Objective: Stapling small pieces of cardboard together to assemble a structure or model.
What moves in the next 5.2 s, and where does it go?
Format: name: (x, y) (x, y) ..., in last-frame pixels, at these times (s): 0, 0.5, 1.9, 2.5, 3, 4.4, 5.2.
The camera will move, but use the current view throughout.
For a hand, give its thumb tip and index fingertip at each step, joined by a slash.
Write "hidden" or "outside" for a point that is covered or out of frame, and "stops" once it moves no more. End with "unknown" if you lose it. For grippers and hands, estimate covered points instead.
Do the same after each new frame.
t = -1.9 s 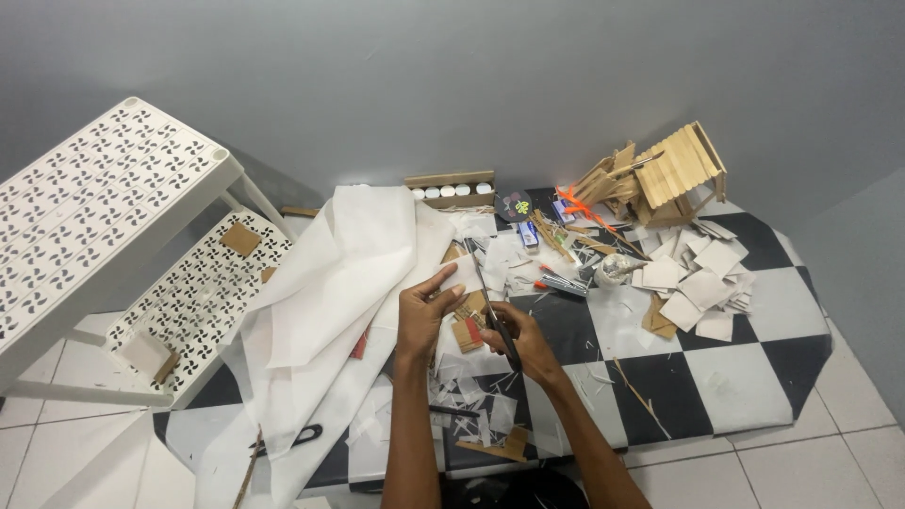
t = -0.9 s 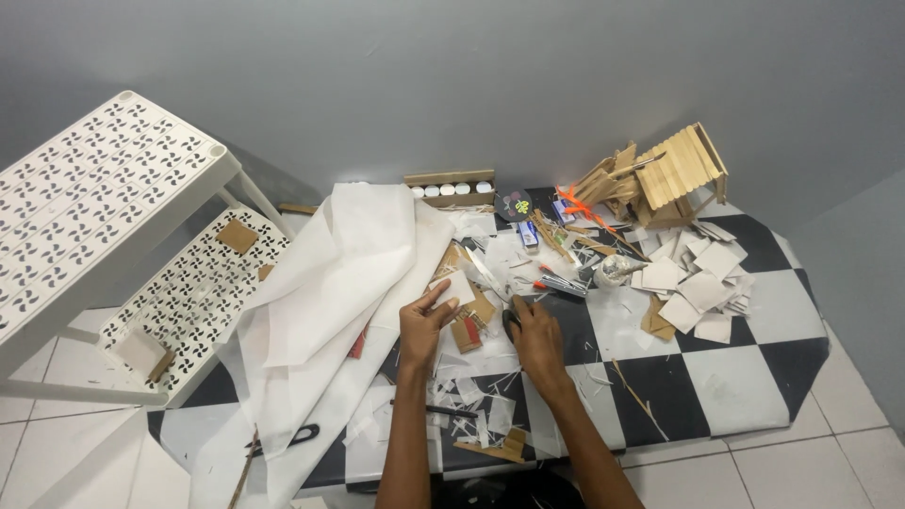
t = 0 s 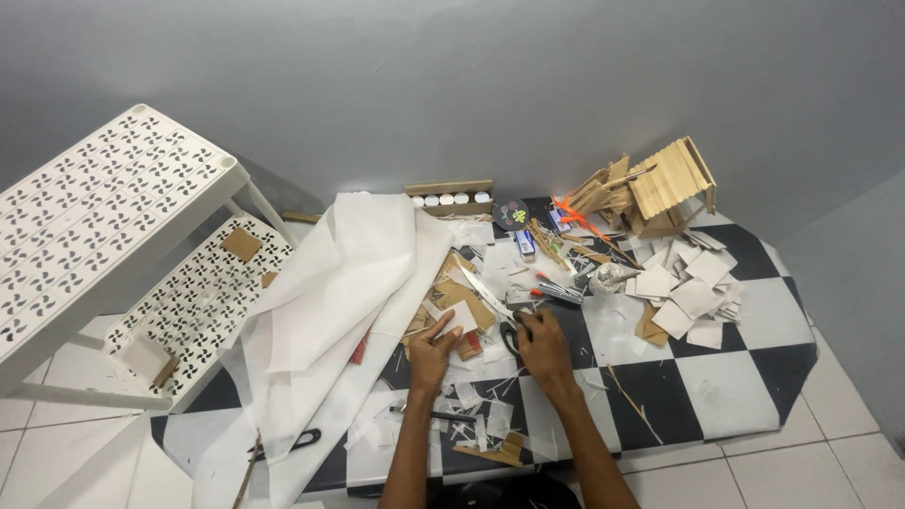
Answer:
black-handled scissors: (503, 315) (523, 303) stops
orange-tipped stapler: (557, 291) (550, 290) (500, 326) (504, 331) (508, 314) stops
small cardboard square with white paper facing: (458, 318) (458, 320) (469, 312) (472, 315) (479, 322) stops
left hand: (458, 329)/(447, 308) (459, 332)/(447, 308) (474, 322)/(462, 299) (473, 325)/(461, 302) (479, 333)/(472, 307) (482, 335)/(477, 310) (483, 335)/(479, 310)
right hand: (520, 325)/(520, 315) (538, 303)/(547, 291) (496, 320)/(493, 329) (498, 324)/(493, 335) (507, 308)/(502, 321) stops

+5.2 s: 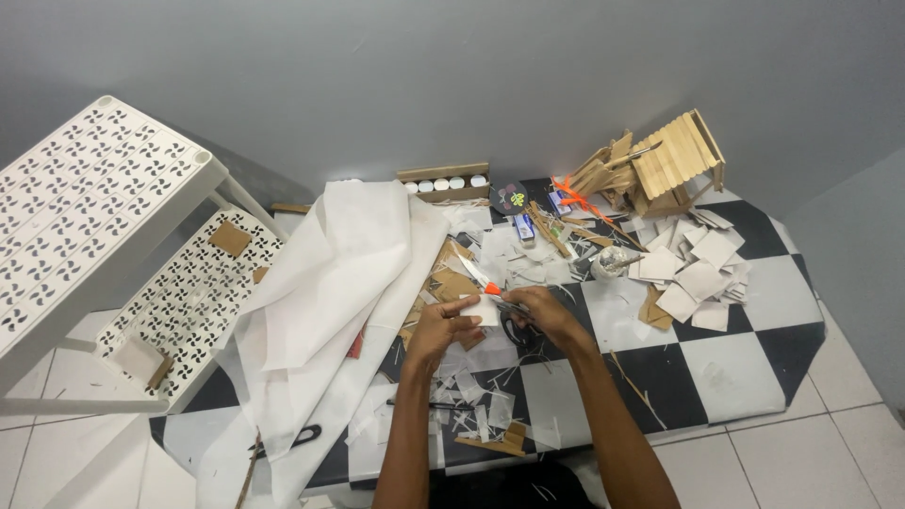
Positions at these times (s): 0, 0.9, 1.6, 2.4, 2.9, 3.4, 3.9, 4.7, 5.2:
orange-tipped stapler: (508, 300) (508, 301) (508, 298) (517, 296) (527, 305) (503, 321) (499, 314) (508, 312) (513, 310)
small cardboard square with white paper facing: (481, 310) (483, 315) (484, 314) (483, 315) (468, 297) (467, 290) (469, 290) (479, 291) (465, 285)
left hand: (480, 323)/(476, 297) (480, 326)/(479, 302) (479, 326)/(479, 301) (479, 325)/(478, 299) (462, 302)/(454, 291) (463, 297)/(447, 289) (475, 306)/(464, 293) (474, 302)/(464, 294) (468, 301)/(461, 291)
right hand: (505, 292)/(506, 309) (507, 298)/(512, 307) (509, 295)/(515, 306) (515, 291)/(519, 304) (526, 301)/(524, 304) (502, 314)/(494, 317) (496, 310)/(490, 315) (506, 308)/(501, 314) (513, 301)/(505, 313)

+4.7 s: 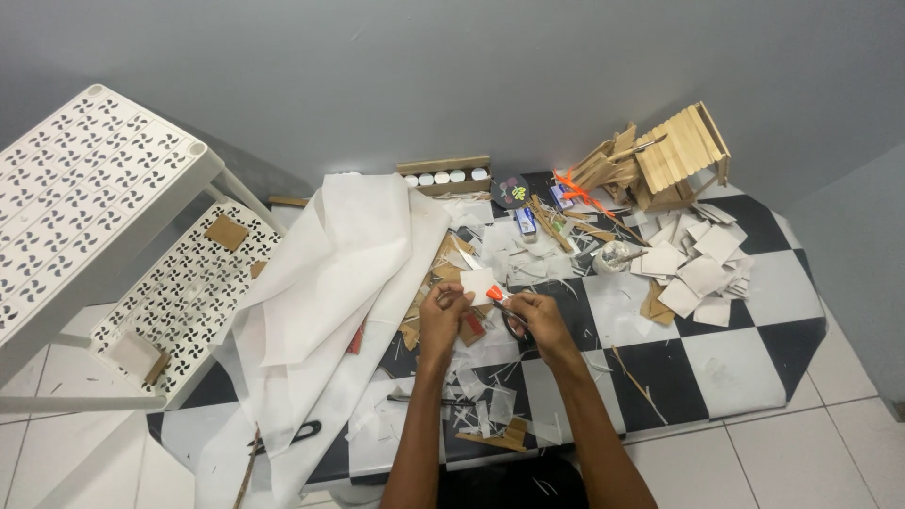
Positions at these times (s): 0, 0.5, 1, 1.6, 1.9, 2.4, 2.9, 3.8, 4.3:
orange-tipped stapler: (508, 307) (513, 304) (493, 310) (494, 308) (516, 300) (556, 277) (556, 281) (487, 293) (487, 294)
small cardboard square with white paper facing: (478, 286) (464, 280) (469, 277) (471, 280) (464, 279) stops
right hand: (506, 302)/(501, 308) (513, 296)/(505, 308) (490, 305)/(484, 309) (493, 305)/(486, 310) (510, 299)/(520, 307) (552, 274)/(563, 277) (550, 281)/(556, 284) (495, 289)/(495, 304) (495, 291)/(494, 303)

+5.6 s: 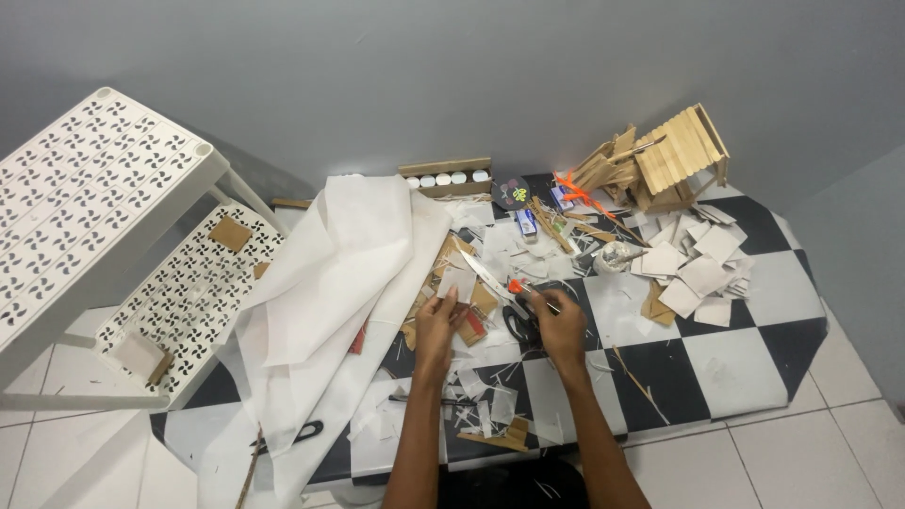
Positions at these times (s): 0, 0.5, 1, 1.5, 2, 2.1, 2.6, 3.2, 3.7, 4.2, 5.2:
small cardboard square with white paper facing: (457, 284) (470, 299) (470, 313) (472, 315) (476, 316) (475, 315) (474, 313) (481, 310) (476, 307) (477, 309) (476, 282)
left hand: (453, 291)/(455, 290) (455, 303)/(460, 302) (457, 312)/(461, 310) (461, 313)/(465, 308) (463, 314)/(466, 310) (461, 314)/(466, 309) (460, 313)/(465, 309) (467, 323)/(468, 308) (463, 318)/(465, 305) (465, 320)/(470, 308) (466, 293)/(457, 281)
right hand: (532, 295)/(538, 297) (542, 296)/(552, 292) (543, 297)/(553, 293) (486, 314)/(486, 309) (490, 319)/(488, 311) (489, 318)/(487, 310) (490, 318)/(493, 306) (498, 305)/(497, 294) (494, 303)/(491, 292) (492, 304)/(490, 292) (503, 303)/(501, 282)

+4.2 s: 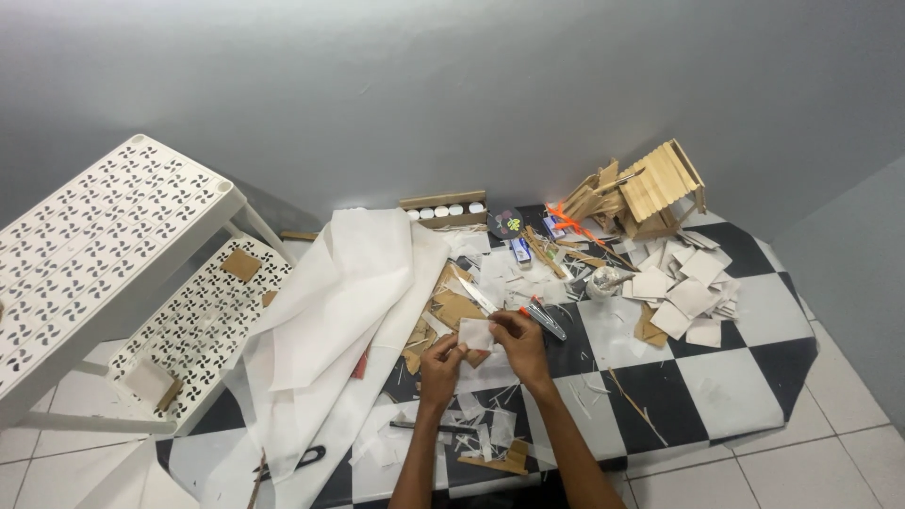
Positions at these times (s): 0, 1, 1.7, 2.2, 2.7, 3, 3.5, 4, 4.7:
black-handled scissors: (491, 310) (491, 310) (491, 310) (491, 310) (507, 332) (506, 342) stops
small cardboard square with white paper facing: (477, 334) (474, 307) (479, 317) (480, 312) (475, 263) (464, 273) (460, 287) (461, 290) (469, 297)
left hand: (465, 345)/(469, 333) (465, 317)/(457, 307) (469, 312)/(465, 303) (483, 311)/(478, 297) (489, 270)/(476, 256) (476, 281)/(465, 270) (472, 295)/(460, 287) (478, 296)/(464, 290) (484, 304)/(471, 295)
right hand: (491, 329)/(489, 317) (501, 327)/(498, 306) (486, 343)/(485, 334) (498, 322)/(498, 316) (510, 359)/(522, 327) (504, 359)/(504, 321) (487, 360)/(479, 336) stops

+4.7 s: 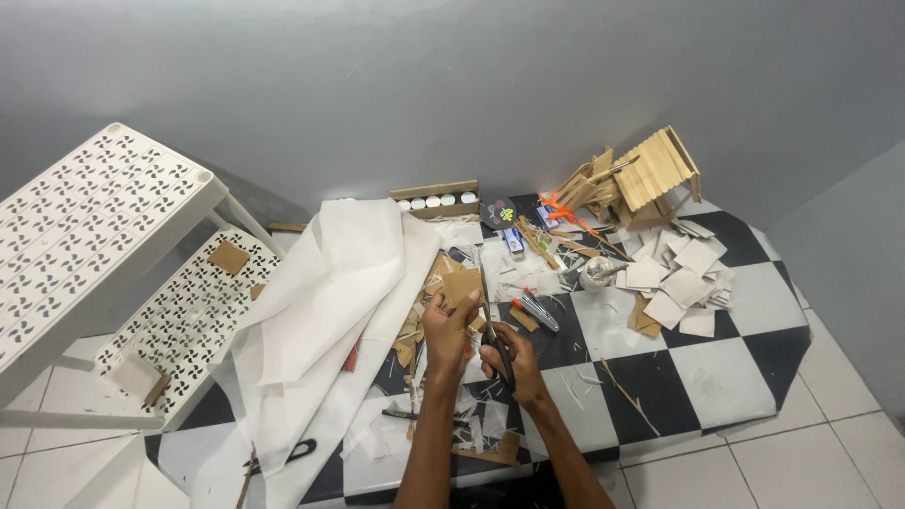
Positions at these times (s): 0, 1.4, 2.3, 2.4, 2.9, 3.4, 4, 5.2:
black-handled scissors: (491, 331) (479, 338) (476, 343) (477, 342) (486, 337) (492, 333) (478, 344) (484, 342)
small cardboard square with white paper facing: (462, 287) (442, 292) stops
left hand: (478, 294)/(464, 285) (450, 293)/(445, 295) (455, 299)/(456, 293) (454, 300)/(456, 293) (458, 303)/(454, 283) (455, 304)/(455, 291) (453, 299)/(455, 293) (461, 302)/(461, 297)
right hand: (480, 346)/(479, 331) (476, 353)/(470, 334) (470, 367)/(463, 340) (468, 368)/(464, 341) (473, 361)/(473, 336) (478, 358)/(474, 332) (466, 370)/(458, 345) (468, 367)/(468, 340)

